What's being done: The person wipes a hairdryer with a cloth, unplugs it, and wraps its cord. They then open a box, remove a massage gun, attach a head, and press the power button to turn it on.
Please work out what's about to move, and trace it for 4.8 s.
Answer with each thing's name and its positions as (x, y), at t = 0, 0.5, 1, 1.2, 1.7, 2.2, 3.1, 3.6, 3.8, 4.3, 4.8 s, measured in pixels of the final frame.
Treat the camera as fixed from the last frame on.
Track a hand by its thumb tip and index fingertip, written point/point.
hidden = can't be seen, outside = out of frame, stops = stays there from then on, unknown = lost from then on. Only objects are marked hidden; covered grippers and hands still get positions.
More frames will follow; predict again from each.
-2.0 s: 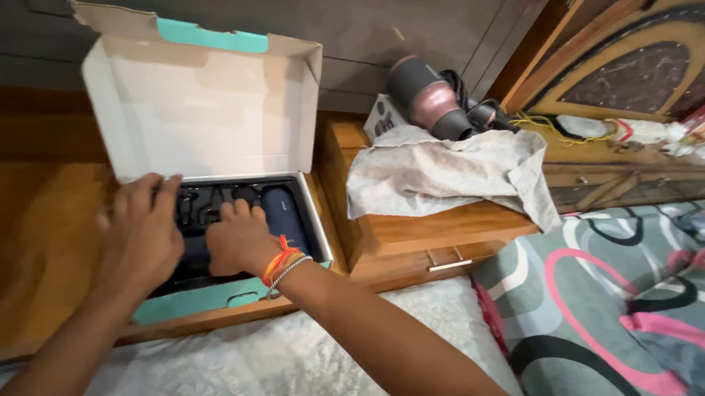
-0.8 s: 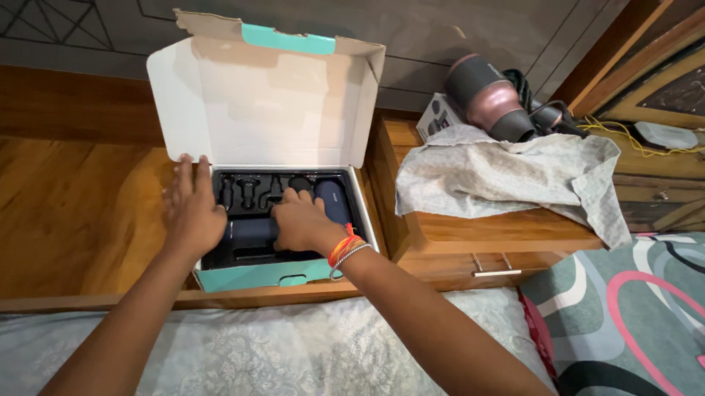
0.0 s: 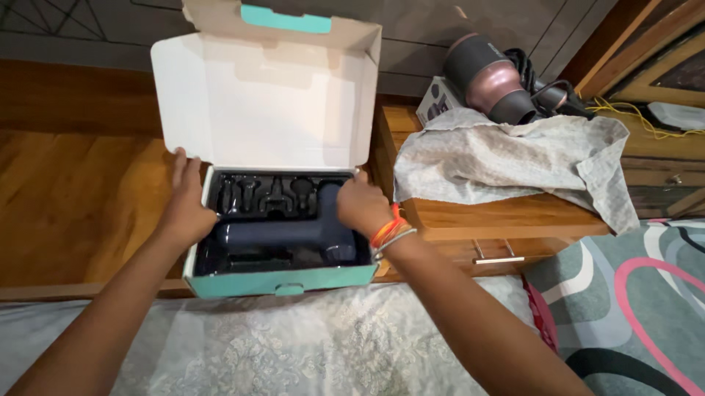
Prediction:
navy blue massage gun: (308, 233) (326, 233) (327, 230) (277, 221) (294, 207) (343, 200) (334, 157) (249, 148) (217, 136) (198, 108) (189, 129)
teal and white cardboard box: (278, 207) (280, 209) (281, 208) (280, 207) (275, 199) (282, 189) stops
left hand: (202, 211)/(195, 158) (232, 232)/(232, 184) (239, 273)/(241, 217) (230, 266)/(233, 212) (249, 251)/(250, 190) (242, 256)/(249, 193) (260, 159)/(255, 165) (228, 128)/(273, 168) (237, 136)/(250, 153) (239, 139)/(187, 72) (229, 159)/(165, 59)
right hand: (347, 202)/(352, 191) (268, 245)/(269, 227) (278, 270)/(282, 237) (274, 246)/(281, 207) (284, 224)/(281, 182) (370, 172)/(359, 148) (374, 130)/(376, 110) (231, 257)/(216, 215) (240, 243)/(194, 228) (308, 158)/(296, 154) (308, 192)/(298, 183)

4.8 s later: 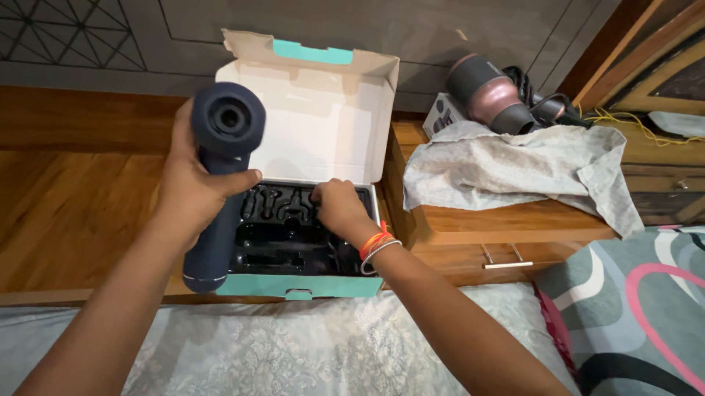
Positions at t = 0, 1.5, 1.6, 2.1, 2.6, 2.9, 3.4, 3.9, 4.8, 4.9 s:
navy blue massage gun: (226, 154) (248, 182) (245, 183) (232, 197) (246, 172) (223, 146) (210, 139) (227, 146) (201, 119) (203, 128)
black ball massage head: hidden hidden hidden (324, 171) (343, 177) (349, 178) (336, 156) (371, 144) (370, 156) (364, 167)
left hand: (259, 179)/(211, 99) (273, 209)/(240, 144) (271, 211)/(238, 145) (259, 219)/(216, 157) (277, 198)/(207, 121) (262, 168)/(143, 105) (246, 164)/(119, 112) (258, 172)/(146, 97) (250, 169)/(83, 22) (253, 181)/(100, 39)
right hand: (326, 209)/(316, 201) (320, 197)/(317, 193) (325, 192)/(321, 189) (339, 168)/(324, 166) (328, 161)/(331, 157) (334, 157)/(340, 132) (335, 92)/(335, 114) (373, 78)/(355, 121) (353, 122)/(346, 168) (351, 127)/(344, 180)

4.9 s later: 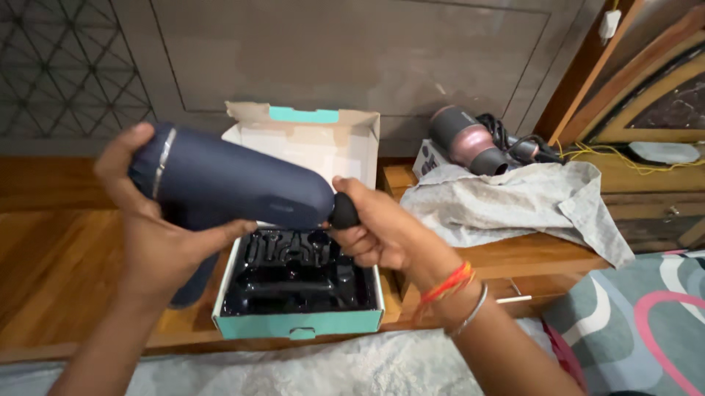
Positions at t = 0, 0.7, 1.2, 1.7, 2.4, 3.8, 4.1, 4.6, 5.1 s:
navy blue massage gun: (220, 187) (213, 211) (227, 202) (215, 218) (229, 217) (245, 100) (241, 72) (269, 172) (282, 154)
black ball massage head: (343, 210) (327, 233) (340, 223) (331, 228) (336, 207) (310, 55) (312, 65) (338, 137) (349, 168)
left hand: (258, 225)/(153, 133) (173, 175)/(176, 155) (209, 195)/(175, 151) (173, 166)/(178, 166) (186, 163)/(196, 170) (267, 145)/(224, 79) (242, 83)/(203, 16) (272, 208)/(274, 124) (264, 146)/(268, 102)
right hand: (339, 176)/(335, 220) (304, 234)/(321, 210) (326, 193)/(327, 222) (314, 197)/(323, 205) (311, 197)/(331, 188) (291, 24)/(296, 53) (319, 5)/(318, 52) (313, 134)/(340, 109) (345, 122)/(340, 162)

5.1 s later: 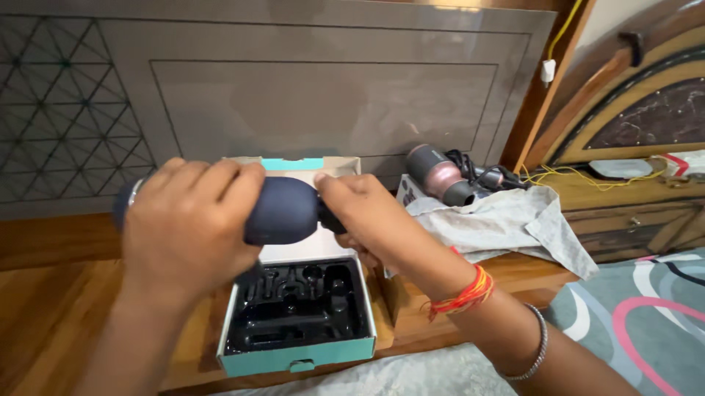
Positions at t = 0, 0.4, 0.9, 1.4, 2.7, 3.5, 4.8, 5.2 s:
navy blue massage gun: (270, 212) (250, 222) (297, 193) (288, 186) (245, 154) (205, 150) (241, 121) (248, 143)
black ball massage head: (331, 216) (324, 206) (358, 192) (369, 157) (372, 158) (364, 170) (419, 119) (381, 136)
left hand: (254, 206)/(255, 171) (250, 259)/(263, 190) (262, 197)/(259, 177) (283, 207)/(281, 146) (144, 89)/(162, 101) (91, 101)/(98, 64) (188, 54)/(168, 31) (181, 89)/(182, 80)
right hand: (323, 177)/(322, 212) (310, 216)/(326, 187) (350, 150)/(354, 174) (322, 178)/(345, 151) (338, 176)/(367, 120) (381, 130)/(374, 156) (415, 89)/(404, 94) (389, 90)/(386, 122)

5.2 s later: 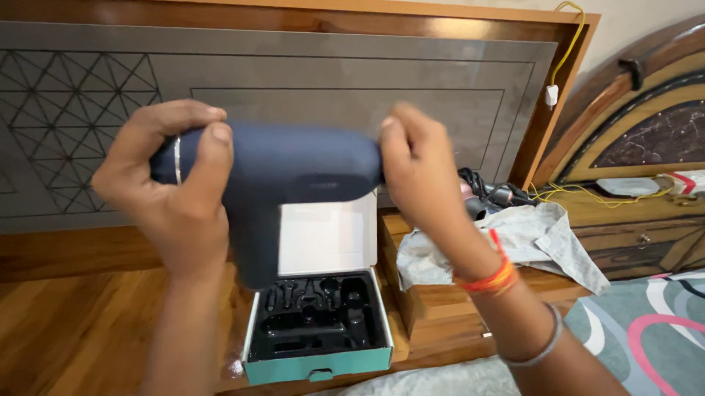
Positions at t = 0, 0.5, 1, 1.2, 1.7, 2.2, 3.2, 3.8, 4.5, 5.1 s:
navy blue massage gun: (268, 171) (237, 185) (236, 202) (254, 200) (231, 189) (256, 206) (273, 218) (260, 198) (294, 219) (246, 216)
black ball massage head: (382, 163) (369, 163) (347, 188) (356, 204) (351, 163) (357, 202) (369, 226) (374, 187) (380, 212) (346, 210)
left hand: (217, 128)/(217, 121) (166, 124)/(178, 126) (183, 148)/(196, 149) (199, 157)/(211, 150) (169, 142)/(184, 141) (202, 154)/(216, 152) (228, 172)/(241, 164) (197, 158)/(213, 156) (247, 192)/(257, 185) (200, 164)/(215, 165)
right hand: (389, 123)/(386, 151) (343, 138)/(353, 145) (334, 164)/(351, 171) (342, 173)/(344, 197) (329, 156)/(343, 150) (363, 171)/(363, 187) (367, 196)/(366, 217) (353, 174)/(370, 167) (361, 184)/(352, 200) (325, 207)/(348, 192)

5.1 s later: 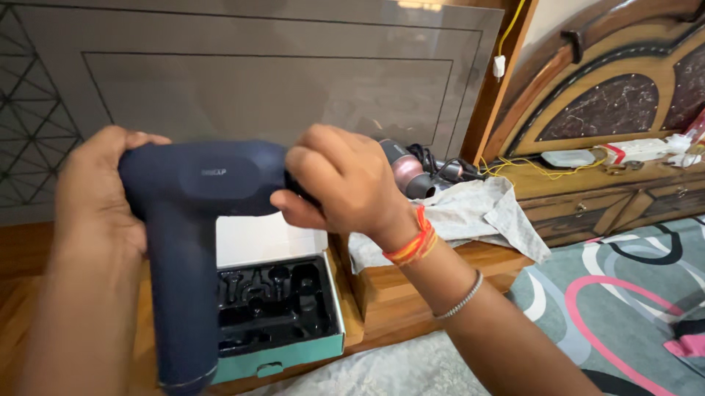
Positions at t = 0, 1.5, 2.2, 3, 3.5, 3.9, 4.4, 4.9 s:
navy blue massage gun: (193, 196) (223, 195) (195, 186) (234, 192) (186, 213) (235, 207) (194, 205) (236, 196)
black ball massage head: (297, 185) (334, 183) (304, 163) (350, 188) (288, 198) (341, 205) (317, 191) (329, 195)
left hand: (131, 138)/(150, 138) (146, 148)/(165, 140) (122, 143)/(140, 142) (162, 151)/(181, 144) (131, 157)/(148, 157) (171, 179)/(187, 171) (127, 152)/(146, 150) (170, 160)/(181, 153)
right hand: (274, 182)/(299, 164) (334, 144)/(332, 158) (278, 143)/(299, 141) (326, 153)/(330, 190) (263, 172)/(288, 173) (310, 185)/(319, 208) (291, 167)/(307, 176) (307, 170)/(306, 189)

